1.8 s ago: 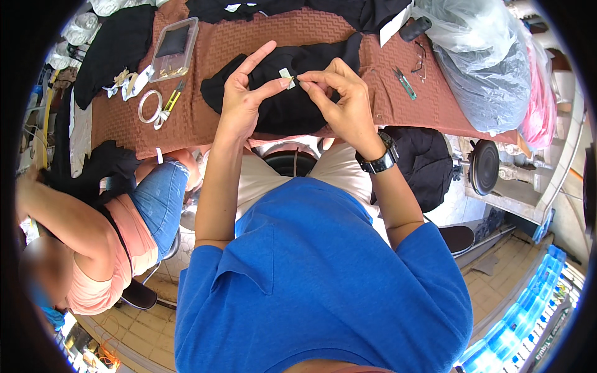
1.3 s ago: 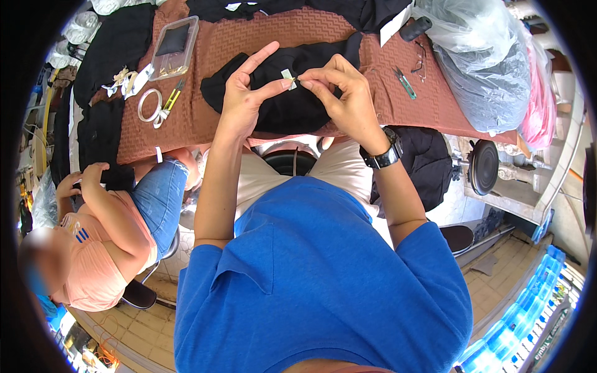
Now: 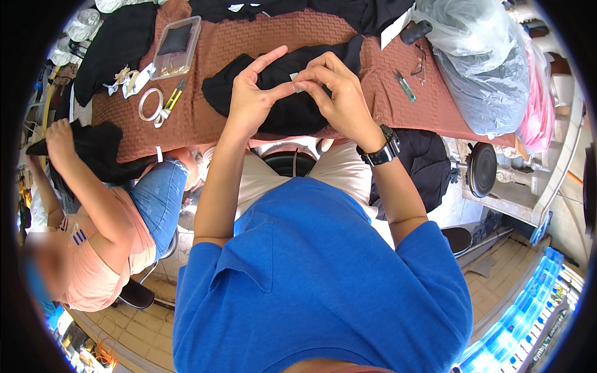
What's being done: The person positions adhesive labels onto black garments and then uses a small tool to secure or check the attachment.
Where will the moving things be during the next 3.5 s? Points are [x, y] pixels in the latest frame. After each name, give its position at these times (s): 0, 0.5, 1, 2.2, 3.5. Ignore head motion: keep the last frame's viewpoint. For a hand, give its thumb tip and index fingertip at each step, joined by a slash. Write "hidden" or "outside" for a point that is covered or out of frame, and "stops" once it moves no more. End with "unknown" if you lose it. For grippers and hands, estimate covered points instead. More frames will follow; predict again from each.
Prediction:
black garment: [287, 95] [291, 89] [294, 88] [289, 90] [298, 77]
small white label: [296, 81] [283, 83] [287, 78] [289, 79] [295, 49]
left hand: [297, 87]/[286, 49] [286, 86]/[277, 53] [289, 84]/[280, 49] [291, 85]/[280, 47] [271, 55]/[274, 52]

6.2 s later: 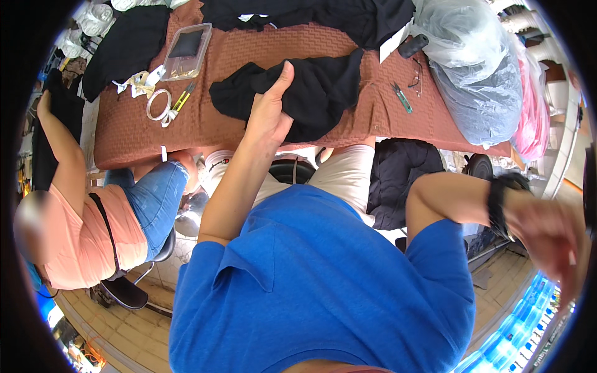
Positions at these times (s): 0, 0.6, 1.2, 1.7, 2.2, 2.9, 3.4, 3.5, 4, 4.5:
sewing needle with black thread: hidden [300, 68] [299, 72] [299, 71] [293, 72] stops
left hand: [288, 66]/[297, 67] [280, 70]/[287, 69] [288, 74]/[289, 74] [280, 69]/[286, 68] [276, 69]/[283, 69] stops

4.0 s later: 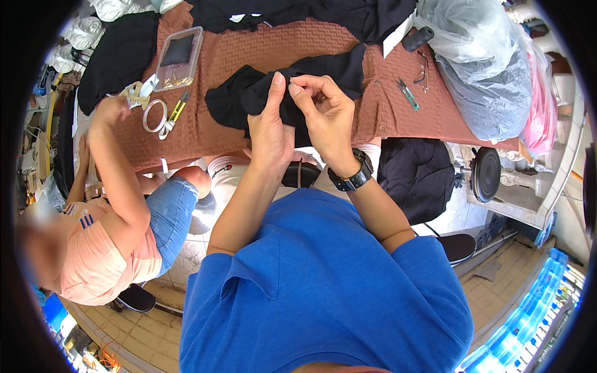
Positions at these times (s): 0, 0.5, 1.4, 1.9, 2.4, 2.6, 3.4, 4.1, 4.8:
sewing needle with black thread: [290, 80] [289, 80] [288, 81] [284, 80] [283, 78] [283, 77] [283, 78] [282, 77] [281, 72]
right hand: [292, 90]/[292, 82] [292, 89]/[291, 81] [292, 89]/[291, 82] [288, 86]/[286, 80] [285, 87]/[285, 80] [285, 86]/[284, 79] [286, 87]/[285, 80] [284, 86]/[283, 78] [282, 84]/[283, 78]

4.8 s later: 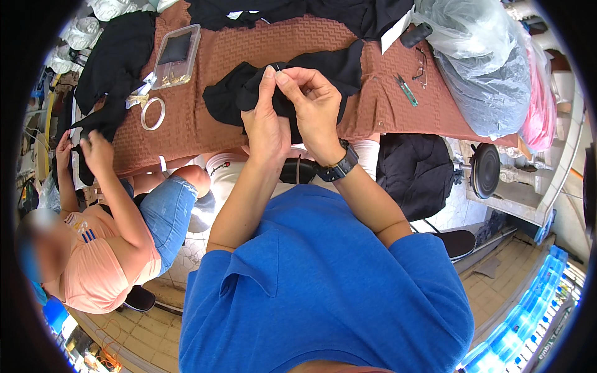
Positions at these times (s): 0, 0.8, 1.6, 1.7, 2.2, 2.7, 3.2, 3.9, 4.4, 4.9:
sewing needle with black thread: [278, 68] [284, 78] [291, 73] [294, 73] [291, 70] [286, 66] [275, 64] hidden hidden hidden
left hand: [268, 72]/[270, 73] [273, 74]/[273, 69] [291, 83]/[288, 77] [292, 83]/[289, 77] [289, 81]/[286, 77] [280, 70]/[280, 67] [280, 72]/[277, 69] [286, 83]/[282, 83] [290, 96]/[282, 94] [281, 85]/[280, 84]
right hand: [279, 80]/[280, 73] [291, 80]/[294, 76] [294, 66]/[294, 59] [290, 64]/[291, 58] [296, 58]/[297, 54] [294, 88]/[294, 82] [292, 80]/[297, 66] outside unknown

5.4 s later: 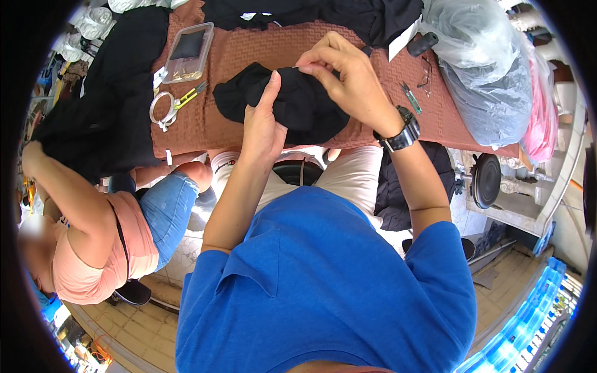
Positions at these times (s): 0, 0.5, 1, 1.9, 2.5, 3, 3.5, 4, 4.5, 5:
black garment: [291, 99] [291, 99] [294, 98] [294, 98] [291, 95] [296, 87] [296, 71] [296, 95] [301, 91] [304, 91]
small white label: hidden hidden hidden hidden hidden [270, 68] [259, 58] [283, 72] [291, 81] [293, 83]
sewing needle with black thread: [292, 67] [288, 70] hidden hidden hidden hidden hidden hidden hidden [499, 317]
left hand: [273, 73]/[288, 73] [276, 75]/[286, 71] [283, 80]/[286, 76] [278, 81]/[284, 78] [265, 106]/[261, 98] [269, 53]/[276, 49] [243, 56]/[256, 50] [276, 71]/[274, 73] [285, 79]/[292, 82] [286, 82]/[292, 87]
right hand: [311, 67]/[306, 61] [305, 77]/[300, 68] [294, 73]/[291, 63] [289, 73]/[299, 66] [303, 79]/[297, 69] [294, 31]/[295, 33] [326, 18]/[326, 15] [290, 77]/[290, 69] [441, 114]/[446, 105] [523, 323]/[526, 317]

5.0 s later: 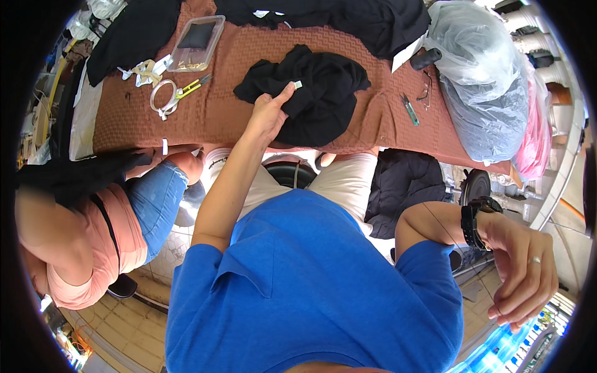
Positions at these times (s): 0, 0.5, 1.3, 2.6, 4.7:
small white label: [298, 85] [296, 79] [308, 75] [307, 74] [294, 70]
sewing needle with black thread: [492, 319] [494, 329] [311, 83] [308, 80] hidden
left hand: [292, 83]/[296, 89] [294, 78]/[301, 80] [297, 77]/[304, 82] [297, 77]/[306, 76] [291, 71]/[283, 82]
right hand: [516, 324]/[518, 318] [530, 319]/[515, 326] [311, 95]/[314, 87] [310, 92]/[312, 84] [556, 263]/[558, 267]

